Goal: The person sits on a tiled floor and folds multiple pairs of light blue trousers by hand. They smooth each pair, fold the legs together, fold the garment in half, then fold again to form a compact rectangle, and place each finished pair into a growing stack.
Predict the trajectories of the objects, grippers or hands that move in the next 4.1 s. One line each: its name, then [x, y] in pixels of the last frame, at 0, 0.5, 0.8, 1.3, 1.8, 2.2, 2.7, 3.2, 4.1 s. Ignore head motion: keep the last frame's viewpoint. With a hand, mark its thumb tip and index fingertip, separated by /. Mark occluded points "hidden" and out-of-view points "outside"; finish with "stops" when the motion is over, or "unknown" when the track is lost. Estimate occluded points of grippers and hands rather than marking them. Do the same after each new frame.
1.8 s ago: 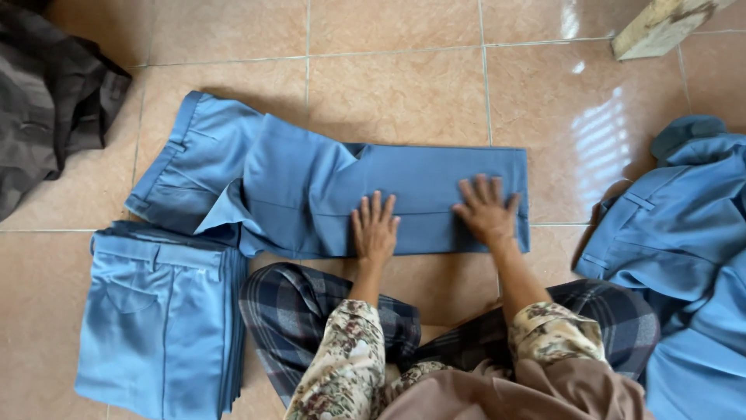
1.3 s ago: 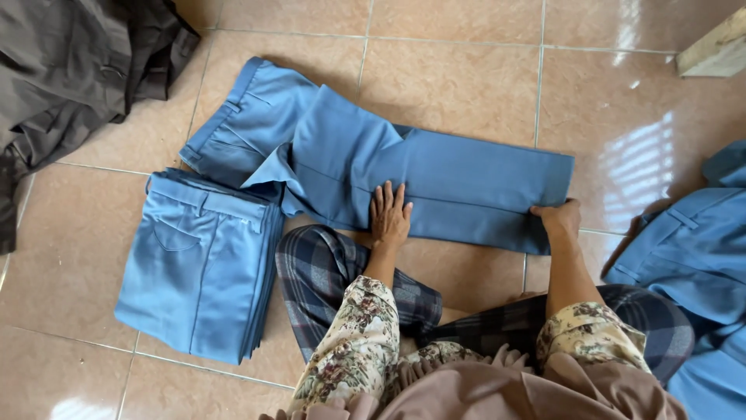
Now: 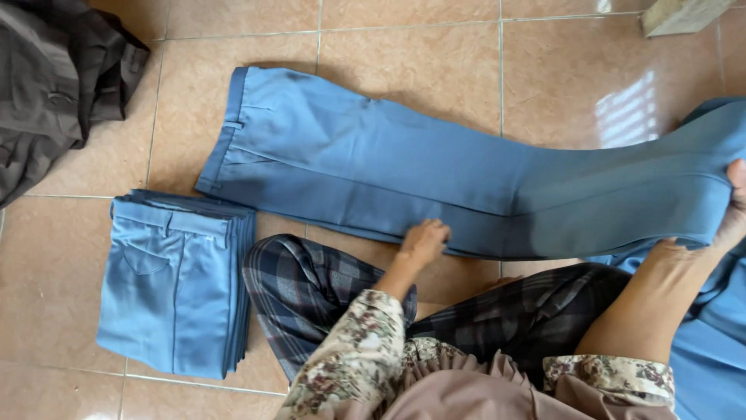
light blue trousers: [466, 187] [462, 189] [466, 186] [498, 187] [392, 170] [393, 168] [390, 165] [393, 166] [494, 175]
left hand: [443, 245]/[446, 238] [400, 241]/[398, 234] [421, 244]/[417, 230] [546, 228]/[547, 209] [387, 172]/[388, 185] [434, 196]/[440, 173] [430, 196]/[421, 169] [417, 206]/[411, 181] [518, 226]/[519, 213]
right hand: [735, 166]/[715, 129] [724, 157]/[717, 128] [728, 156]/[722, 129] [671, 167]/[667, 149] [439, 198]/[452, 154] [450, 190]/[450, 164] [491, 183]/[512, 165] [532, 212]/[561, 207] [588, 157]/[602, 131]

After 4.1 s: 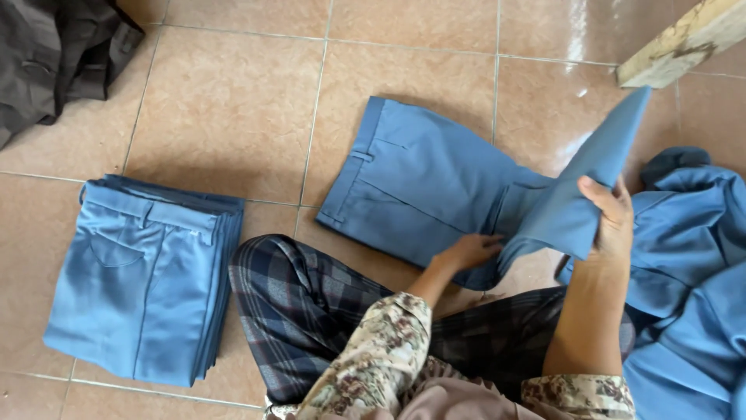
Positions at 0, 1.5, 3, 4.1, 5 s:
light blue trousers: [484, 192] [406, 194] [403, 190] [410, 188] [413, 235]
left hand: [499, 244]/[499, 232] [360, 217]/[360, 214] [417, 230]/[414, 208] [429, 256]/[429, 264] [403, 269]/[394, 255]
right hand: [576, 182]/[587, 160] [418, 269]/[424, 216] [434, 226]/[446, 200] [434, 225]/[444, 204] [492, 200]/[485, 202]

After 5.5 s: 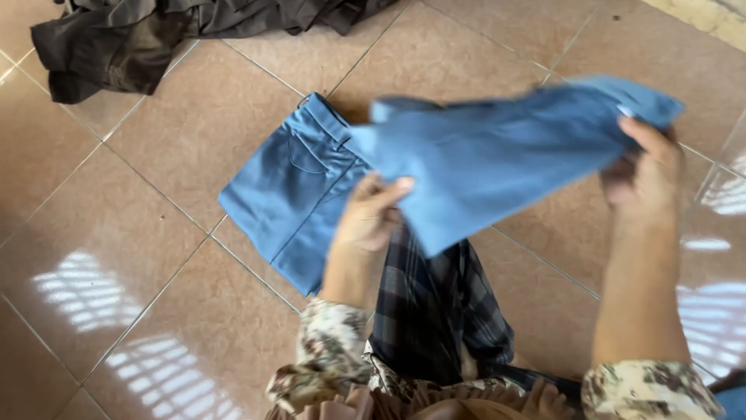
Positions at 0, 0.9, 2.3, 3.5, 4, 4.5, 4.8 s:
light blue trousers: [501, 152] [309, 199] [364, 195] stops
left hand: [407, 189]/[387, 180] [280, 265]/[259, 258] [633, 259]/[623, 225] outside outside outside outside
right hand: [615, 124]/[632, 104] [387, 187]/[406, 167] [645, 273]/[693, 261] outside outside outside outside

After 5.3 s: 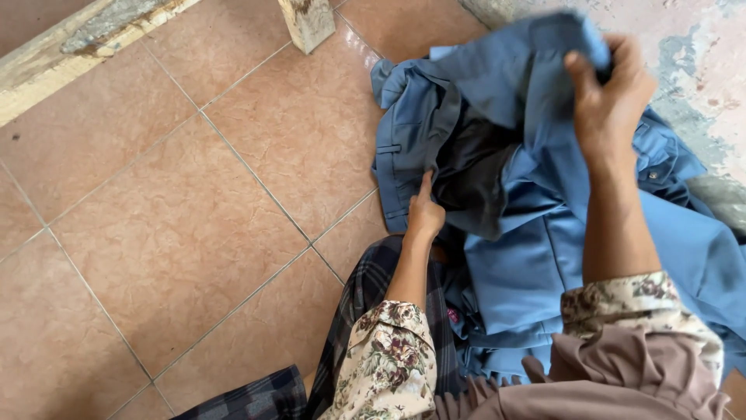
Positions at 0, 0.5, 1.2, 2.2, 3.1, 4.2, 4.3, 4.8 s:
light blue trousers: [548, 146] [543, 135] [423, 222] [245, 267] [212, 284] [156, 327] [140, 339] [171, 315]
left hand: [430, 206]/[423, 169] [440, 184]/[443, 172] [274, 195]/[279, 208] [109, 365]/[105, 383] [203, 326]/[216, 332] [72, 368]/[109, 357] [53, 378]/[99, 364] [36, 403]/[75, 390]
right hand: [569, 62]/[586, 63] [576, 0]/outside [287, 208]/[287, 190] [273, 299]/[250, 295] [249, 284]/[257, 294] [279, 288]/[280, 277] [293, 252]/[297, 247] [281, 289]/[277, 278]

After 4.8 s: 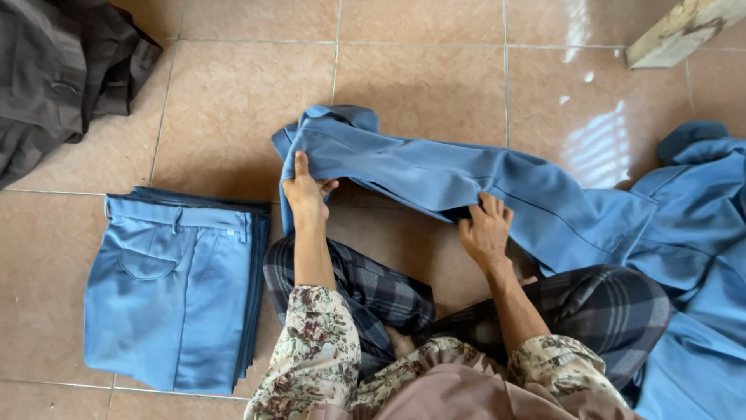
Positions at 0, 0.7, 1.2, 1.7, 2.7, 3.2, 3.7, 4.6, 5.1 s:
light blue trousers: [449, 175] [437, 171] [397, 152] [353, 161] [364, 85] [352, 171] [344, 165] [349, 172] [373, 171]
left hand: [300, 154]/[303, 166] [281, 158]/[277, 168] [207, 101]/[192, 111] [378, 214]/[362, 170] [273, 126]/[277, 79] [355, 222]/[358, 219] [383, 236]/[385, 222] [376, 237]/[378, 231] [391, 218]/[378, 194]
right hand: [467, 224]/[470, 214] [504, 198]/[502, 194] [463, 203]/[460, 190] [412, 197]/[407, 191] [597, 107]/[566, 75] [553, 212]/[554, 196] [546, 209]/[559, 200] [541, 202]/[562, 196] [582, 199]/[573, 165]

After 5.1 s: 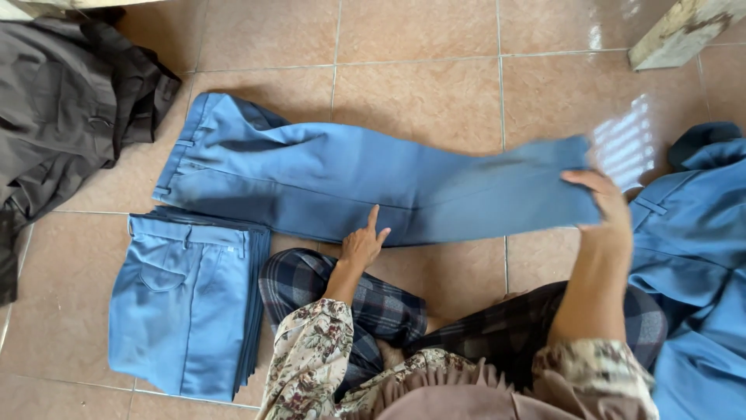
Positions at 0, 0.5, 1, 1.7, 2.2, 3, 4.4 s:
light blue trousers: [367, 184] [400, 183] [399, 183] [452, 191] [410, 179] [392, 180] [395, 181]
left hand: [388, 229]/[377, 206] [392, 241]/[403, 229] [396, 238]/[398, 236] [513, 231]/[502, 215] [432, 192]/[444, 197] [438, 211]/[438, 189] [401, 233]/[402, 209]
right hand: [573, 209]/[566, 174] [612, 189]/[628, 195] [617, 190]/[626, 186] [667, 195]/[655, 170] [492, 200]/[499, 178] [478, 206]/[491, 188] [549, 203]/[564, 185]

